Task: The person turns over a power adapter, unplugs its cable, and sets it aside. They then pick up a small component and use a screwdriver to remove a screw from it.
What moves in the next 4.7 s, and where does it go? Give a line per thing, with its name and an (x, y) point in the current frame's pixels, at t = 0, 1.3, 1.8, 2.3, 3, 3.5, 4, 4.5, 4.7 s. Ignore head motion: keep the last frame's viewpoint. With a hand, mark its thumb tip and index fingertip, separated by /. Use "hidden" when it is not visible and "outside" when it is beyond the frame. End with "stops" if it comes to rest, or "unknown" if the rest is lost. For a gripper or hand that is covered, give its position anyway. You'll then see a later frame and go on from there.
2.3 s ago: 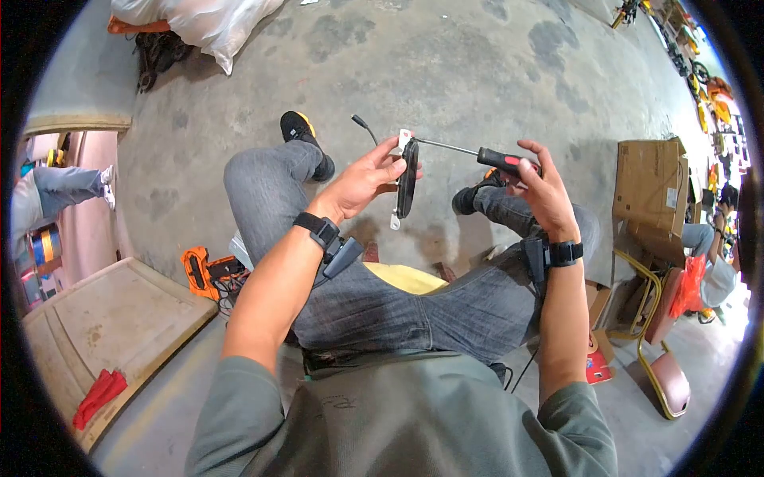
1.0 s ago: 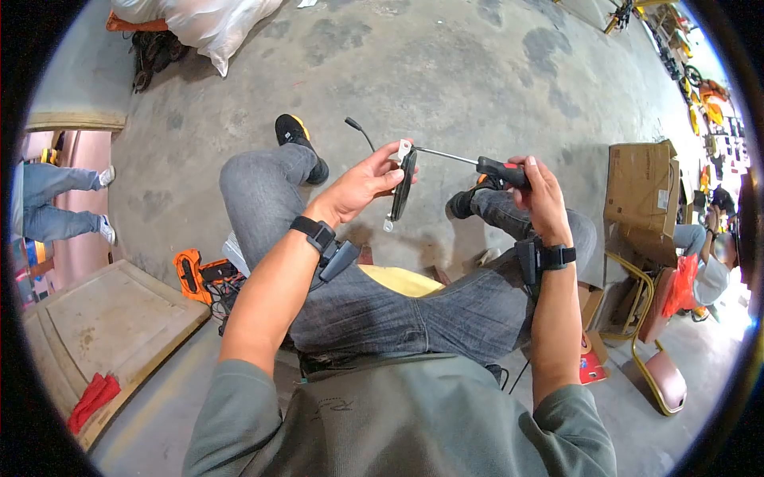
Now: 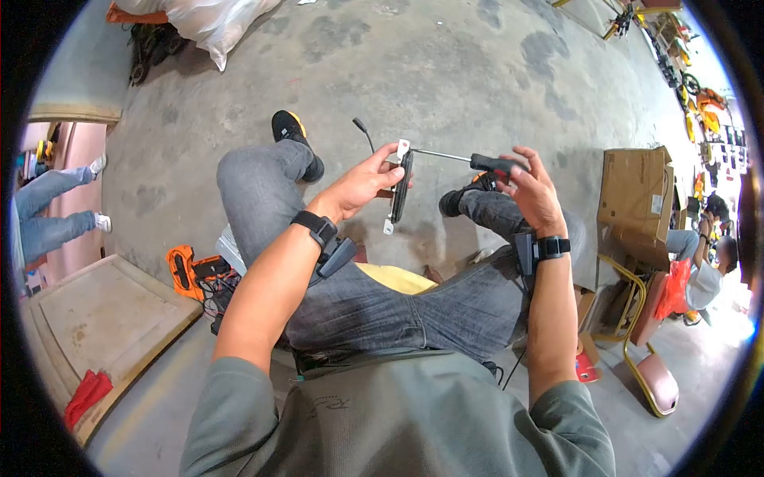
black oval component with metal bracket and cable: (401, 186) (400, 185) (400, 185) (398, 184) (405, 200) (399, 186) (393, 177) stops
screwdriver with black and red handle: (474, 161) (472, 166) (474, 168) (490, 150) (459, 161) (456, 170) (460, 176) (463, 177) (467, 174)
left hand: (403, 170)/(408, 148) (401, 169)/(408, 147) (401, 169)/(409, 148) (400, 168)/(411, 151) (418, 195)/(431, 166) (411, 175)/(413, 163) (396, 151)/(407, 160) (386, 148)/(400, 163) (387, 147)/(400, 160)
right hand: (520, 164)/(513, 153) (514, 165)/(503, 169) (514, 165)/(502, 169) (515, 166)/(502, 159) (438, 173)/(436, 175) (442, 180)/(443, 187) (450, 190)/(455, 196) (457, 189)/(464, 194) (460, 186)/(465, 191)

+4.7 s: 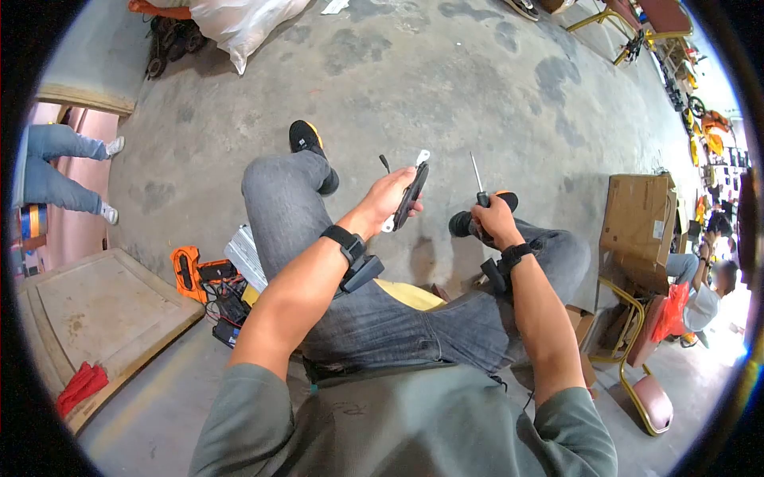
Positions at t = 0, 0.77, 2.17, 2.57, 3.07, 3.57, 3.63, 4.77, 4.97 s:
black oval component with metal bracket and cable: (411, 196) (413, 188) (419, 189) (419, 191) (420, 192) (419, 193) (418, 192) (444, 211) (442, 205)
screwdriver with black and red handle: (482, 197) (500, 179) (485, 186) (485, 190) (486, 187) (486, 187) (484, 189) (511, 213) (510, 210)
left hand: (411, 167)/(422, 181) (413, 165)/(424, 164) (421, 167)/(423, 161) (423, 172)/(424, 161) (424, 174)/(425, 162) (423, 176)/(424, 163) (423, 176)/(424, 163) (448, 190)/(456, 188) (446, 183)/(455, 180)
right hand: (475, 208)/(479, 213) (535, 193)/(531, 179) (522, 190)/(512, 187) (534, 182)/(511, 196) (529, 188)/(514, 190) (530, 187)/(516, 186) (526, 192)/(514, 192) (557, 216)/(549, 208) (547, 216)/(541, 210)

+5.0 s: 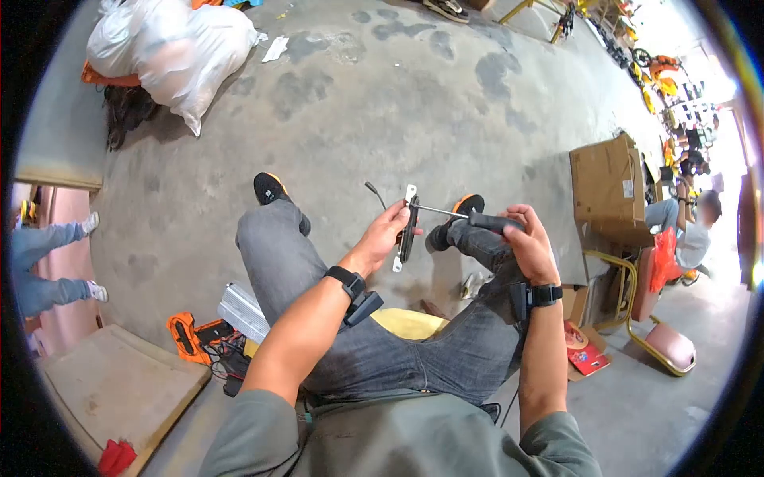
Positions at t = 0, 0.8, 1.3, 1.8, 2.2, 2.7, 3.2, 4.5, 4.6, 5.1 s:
black oval component with metal bracket and cable: (408, 229) (399, 228) (396, 227) (390, 216) (391, 227) (398, 235) (406, 234) (381, 219) (381, 219) (373, 205)
screwdriver with black and red handle: (472, 218) (463, 216) (460, 218) (474, 211) (460, 207) (445, 216) (446, 206) (446, 211) (447, 206) (468, 201)
left hand: (407, 209)/(415, 203) (398, 210)/(405, 205) (397, 208)/(403, 201) (381, 187)/(400, 199) (389, 198)/(400, 207) (401, 208)/(411, 216) (402, 210)/(419, 219) (369, 198)/(389, 202) (372, 201)/(389, 205) (362, 193)/(381, 192)
right hand: (508, 215)/(501, 211) (506, 213)/(497, 204) (492, 220)/(486, 216) (505, 227)/(495, 220) (443, 218)/(445, 222) (442, 226)/(455, 223) (435, 217)/(440, 213) (437, 225)/(440, 223) (438, 219)/(441, 218) (455, 210)/(457, 210)

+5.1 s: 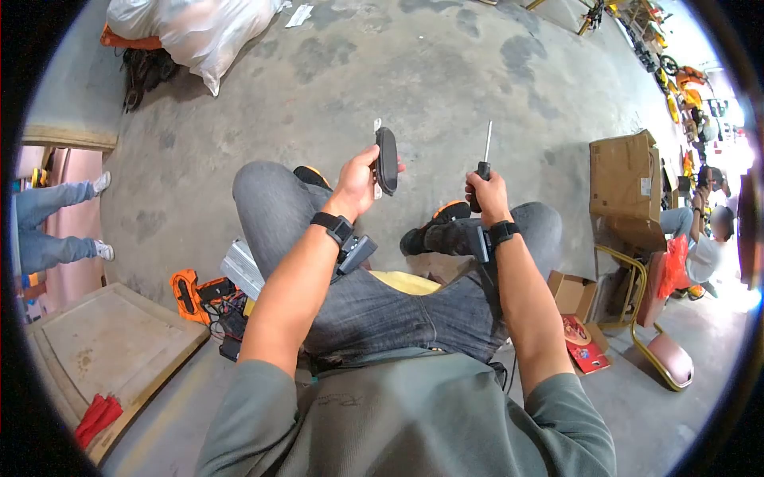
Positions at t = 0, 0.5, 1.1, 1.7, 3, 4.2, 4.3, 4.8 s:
black oval component with metal bracket and cable: (386, 161) (383, 164) (396, 165) (397, 168) stops
screwdriver with black and red handle: (483, 168) (459, 176) (459, 183) (458, 185) stops
left hand: (375, 147)/(394, 149) (367, 145)/(389, 144) (390, 150)/(401, 144) (392, 152)/(403, 146) (397, 156)/(401, 142) stops
right hand: (469, 176)/(471, 177) (477, 195)/(481, 178) (490, 191)/(488, 183) (488, 191)/(487, 185) (498, 188)/(481, 200) (503, 197)/(503, 177) (500, 193)/(500, 176) (495, 203)/(495, 191)

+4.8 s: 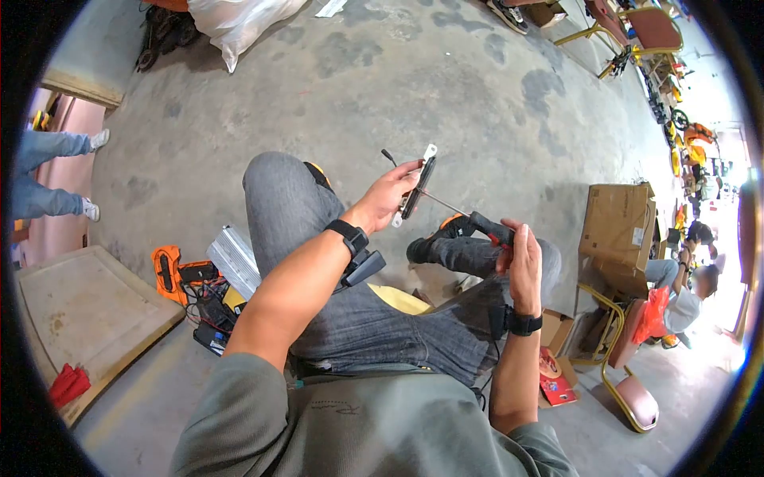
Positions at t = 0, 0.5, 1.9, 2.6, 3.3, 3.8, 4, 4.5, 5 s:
screwdriver with black and red handle: (473, 218) (477, 216) (477, 222) (478, 221) (509, 209) (436, 194) (433, 195) (451, 193) (469, 194)
right hand: (504, 238)/(504, 225) (514, 232)/(517, 215) (515, 231)/(511, 220) (515, 235)/(513, 220) (528, 236)/(510, 225) (432, 201)/(439, 190) (430, 201)/(436, 191) (443, 204)/(453, 204) (458, 200)/(466, 207)

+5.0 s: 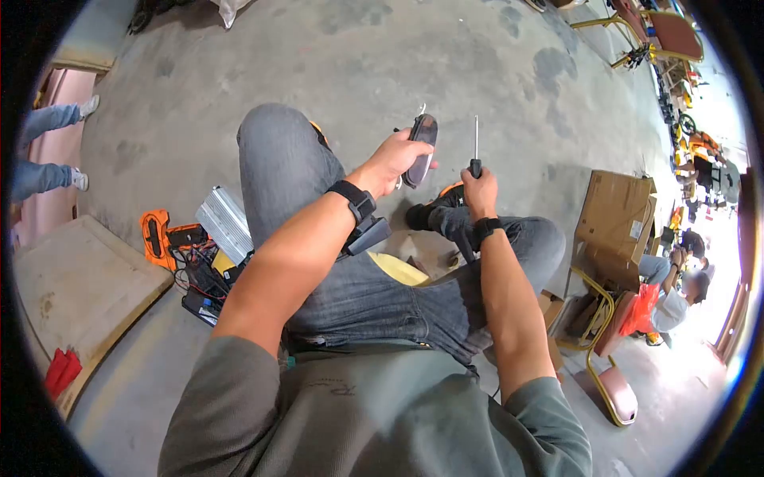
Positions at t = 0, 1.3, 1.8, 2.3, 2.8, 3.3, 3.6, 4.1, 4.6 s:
screwdriver with black and red handle: (476, 163) (487, 199) (460, 208) (454, 209) (451, 208) (453, 203) (452, 204) (457, 201) (461, 201)
left hand: (431, 145)/(434, 144) (413, 127)/(441, 133) stops
right hand: (465, 169)/(471, 177) (497, 236)/(508, 215) (482, 247)/(497, 224) (479, 248)/(493, 223) (477, 238)/(494, 225) (482, 231)/(501, 210) (483, 230)/(495, 209) (486, 228)/(500, 205) (504, 214)/(512, 198)

